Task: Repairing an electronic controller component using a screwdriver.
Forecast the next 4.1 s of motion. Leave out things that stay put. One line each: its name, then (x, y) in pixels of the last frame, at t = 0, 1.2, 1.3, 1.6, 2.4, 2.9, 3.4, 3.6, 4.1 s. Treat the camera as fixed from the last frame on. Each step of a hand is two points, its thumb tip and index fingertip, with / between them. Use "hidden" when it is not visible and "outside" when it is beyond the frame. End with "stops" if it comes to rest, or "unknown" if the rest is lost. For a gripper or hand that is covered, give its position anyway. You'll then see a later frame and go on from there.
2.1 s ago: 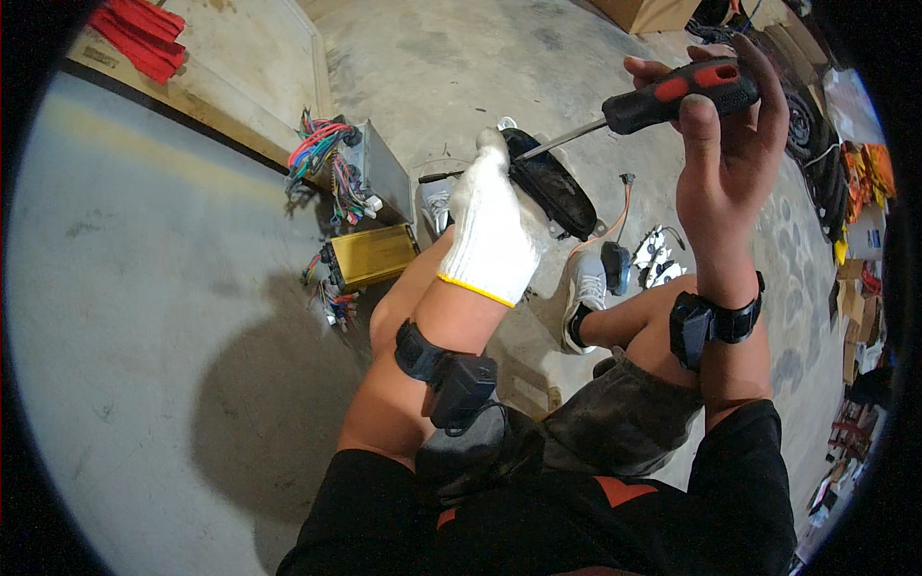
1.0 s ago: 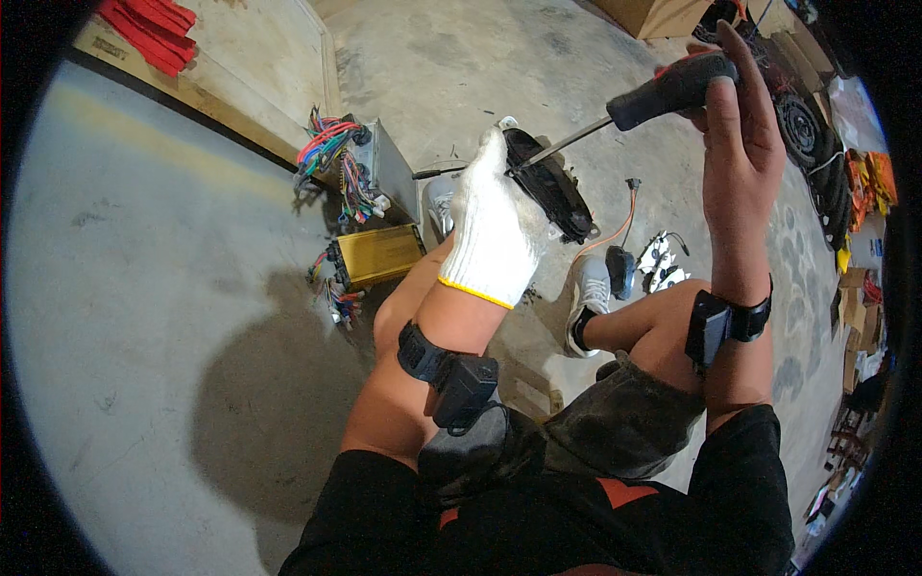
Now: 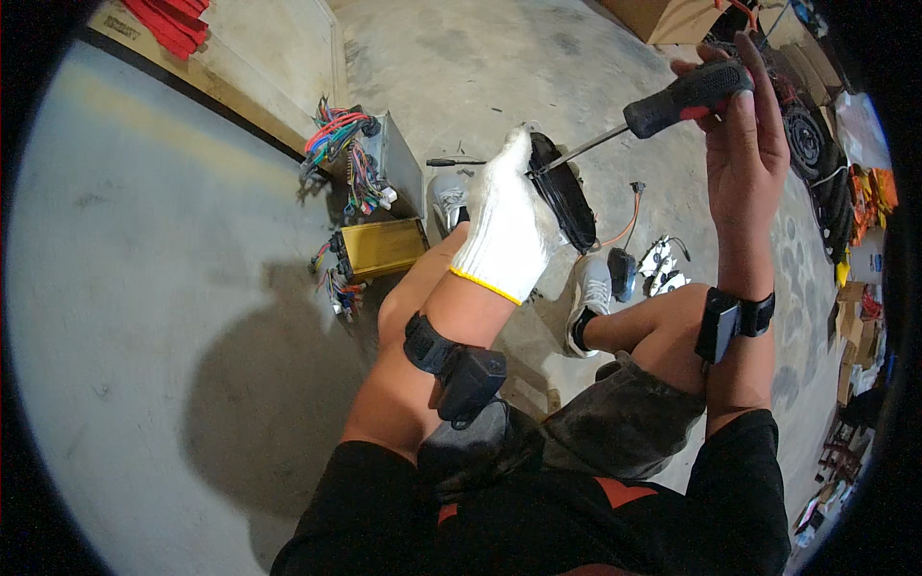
black oval display unit with cable: (562, 192) (557, 192) (559, 194) (559, 189) (558, 192) (553, 192) (555, 194) (557, 195) (561, 210)
left hand: (512, 132)/(545, 141) (511, 137)/(542, 142) (512, 136)/(543, 142) (507, 131)/(537, 135) (515, 140)/(542, 140) (510, 139)/(540, 141) (506, 139)/(538, 146) (511, 136)/(542, 146) (521, 151)/(549, 153)
right hand: (749, 92)/(727, 41) (744, 99)/(728, 50) (740, 98)/(726, 51) (739, 101)/(728, 55) (747, 100)/(721, 42) (728, 108)/(718, 55) (726, 83)/(715, 29) (731, 97)/(732, 53) (701, 83)/(697, 44)

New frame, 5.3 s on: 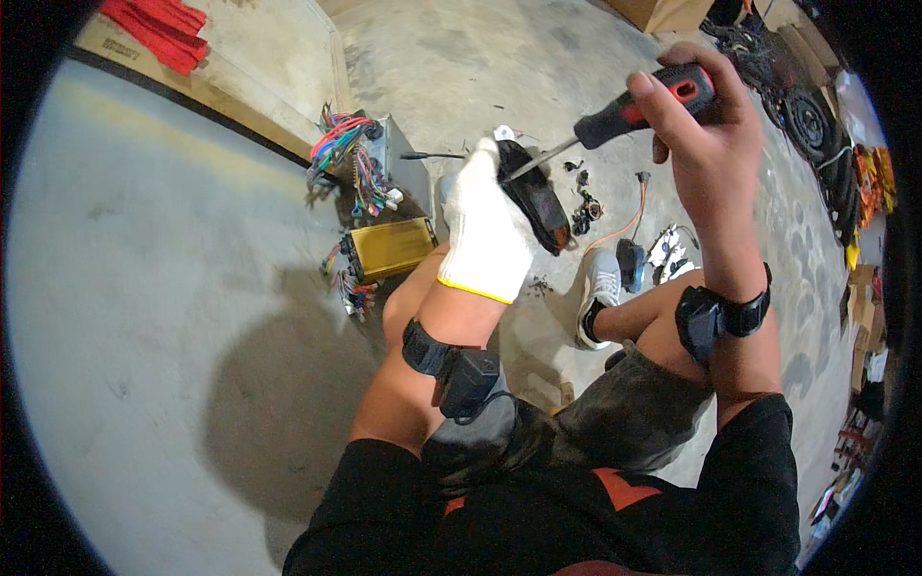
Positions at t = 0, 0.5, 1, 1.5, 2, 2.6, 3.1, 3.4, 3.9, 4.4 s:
red and black screwdriver: (609, 124) (625, 111) (673, 168) hidden hidden hidden hidden hidden hidden (622, 211)
black oval display unit with cable: (533, 194) (523, 167) (497, 156) (498, 166) (504, 162) (508, 168) (535, 160) (510, 162) (483, 149) (525, 169)
left hand: (483, 146)/(508, 136) (473, 116)/(490, 112) (439, 106)/(465, 107) (443, 158)/(476, 155) (439, 206)/(470, 204) (420, 217)/(450, 215) (441, 208)/(471, 205) (426, 188)/(457, 182) (422, 110)/(444, 100) (465, 112)/(502, 106)
right hand: (628, 83)/(652, 60) (683, 64)/(685, 61) (673, 93)/(667, 89) (534, 280)/(534, 275) (533, 289)/(537, 291) (528, 287)/(529, 289) (541, 278)/(541, 280) (526, 281)/(528, 276) (554, 140)/(554, 129) (580, 162)/(571, 151)

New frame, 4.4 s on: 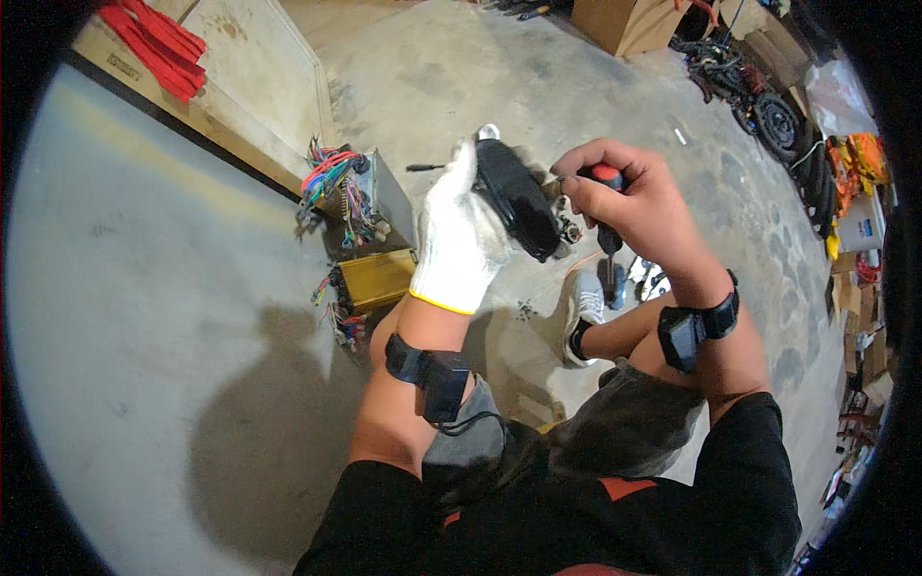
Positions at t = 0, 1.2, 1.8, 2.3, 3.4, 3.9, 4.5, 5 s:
red and black screwdriver: (608, 230) (587, 266) (586, 269) hidden (626, 198) (653, 121) (626, 152) (619, 152)
black oval display unit with cable: (516, 197) (516, 187) (514, 186) (506, 182) (511, 195) (520, 204) (531, 213) (526, 212)
left hand: (460, 146)/(493, 139) (462, 153)/(502, 148) (462, 154)/(499, 150) (449, 157)/(493, 146) (448, 160)/(488, 148) (483, 152)/(509, 166) (513, 164)/(530, 166) (507, 161)/(520, 166)
right hand: (568, 188)/(559, 178) (547, 229)/(540, 217) (545, 227)/(542, 214) (546, 236)/(534, 221) (579, 194)/(576, 161) (705, 91)/(717, 66) (672, 98)/(674, 71) (681, 107)/(676, 58)

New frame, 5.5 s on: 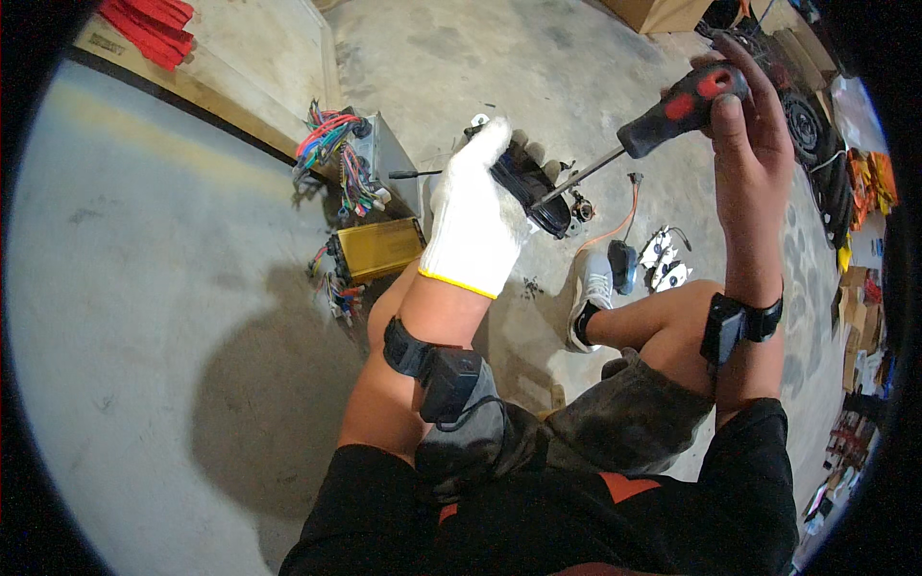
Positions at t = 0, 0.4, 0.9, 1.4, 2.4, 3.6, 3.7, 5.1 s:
red and black screwdriver: (647, 132) (642, 131) (639, 132) (639, 139) (633, 139) (623, 142) (621, 145) (619, 134)
left hand: (502, 128)/(502, 134) (502, 128)/(503, 133) (494, 130)/(500, 135) (490, 126)/(509, 135) (491, 132)/(492, 136) (489, 136)/(501, 143) (488, 135)/(501, 143) (473, 130)/(490, 139)
right hand: (730, 95)/(712, 42) (726, 93)/(716, 49) (739, 97)/(700, 30) (713, 95)/(698, 46) (707, 106)/(692, 42) (726, 43)/(695, 11) (736, 71)/(706, 29) (693, 40)/(685, 27)

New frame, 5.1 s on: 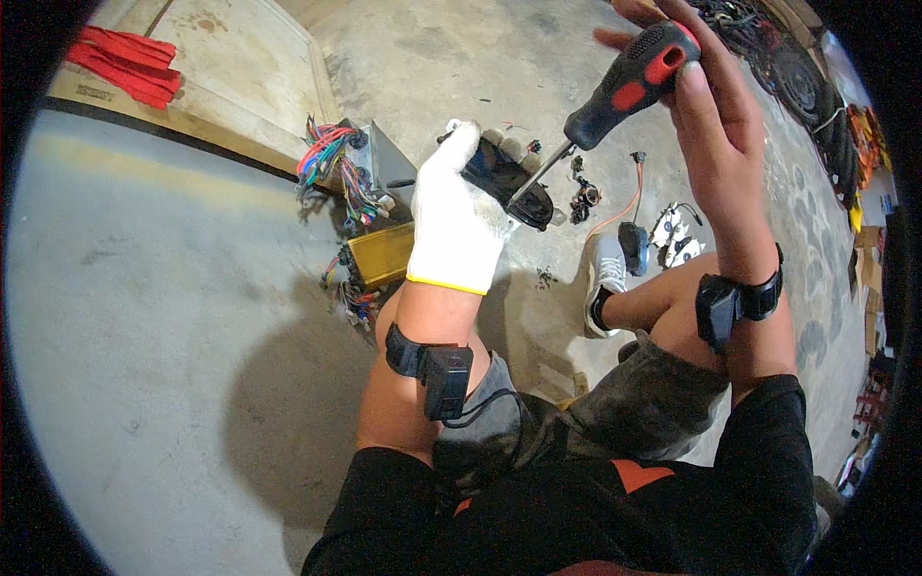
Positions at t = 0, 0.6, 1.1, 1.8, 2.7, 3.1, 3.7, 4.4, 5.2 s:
red and black screwdriver: (601, 115) (614, 132) (606, 126) (590, 118) hidden hidden hidden hidden (584, 277)
black oval display unit with cable: (504, 180) (508, 184) (504, 189) (472, 166) (486, 139) (475, 148) (463, 154) (457, 145) (466, 142)
left hand: (459, 128)/(478, 135) (468, 129)/(489, 133) (459, 131)/(487, 137) (436, 131)/(424, 133) (425, 102)/(450, 109) (415, 104)/(462, 100) (392, 122)/(451, 108) (378, 105)/(434, 80) (395, 115)/(439, 94)
right hand: (660, 6)/outside (667, 107)/(662, 12) (656, 116)/(645, 14) (617, 78)/(632, 48) (561, 171)/(562, 158) (538, 291)/(539, 283) (535, 282)/(535, 278) (521, 220)/(516, 214) (521, 206)/(515, 192)

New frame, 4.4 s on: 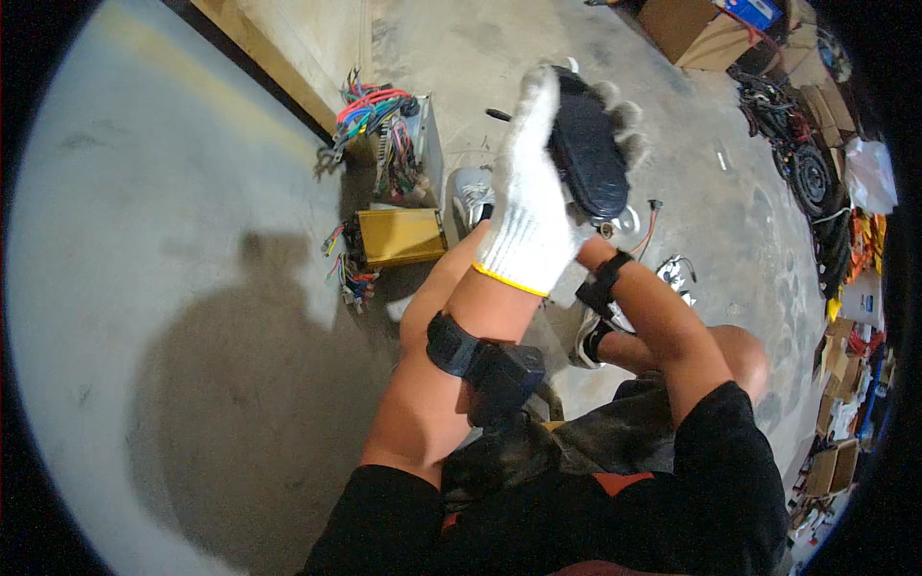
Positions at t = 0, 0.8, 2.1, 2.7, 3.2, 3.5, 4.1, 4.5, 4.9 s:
red and black screwdriver: hidden (664, 314) (658, 308) (657, 306) (664, 313) (684, 282) (712, 232) (729, 195) (717, 186)
black oval display unit with cable: (586, 147) (580, 146) (569, 155) (572, 160) (568, 157) (565, 154) (561, 154) (568, 159) (569, 161)
left hand: (519, 71)/(583, 73) (521, 89)/(568, 87) (510, 99)/(559, 103) (513, 107)/(567, 113) (511, 108)/(571, 114) (501, 108)/(565, 107) (504, 112)/(561, 112) (514, 102)/(549, 110) (516, 105)/(552, 114)
right hand: (544, 235)/(539, 228) (623, 229)/(628, 215) (613, 229)/(617, 218) (614, 231)/(622, 221) (617, 242)/(611, 222) (623, 252)/(602, 205) (670, 239)/(663, 206) (791, 168)/(785, 127) (783, 174)/(790, 126)

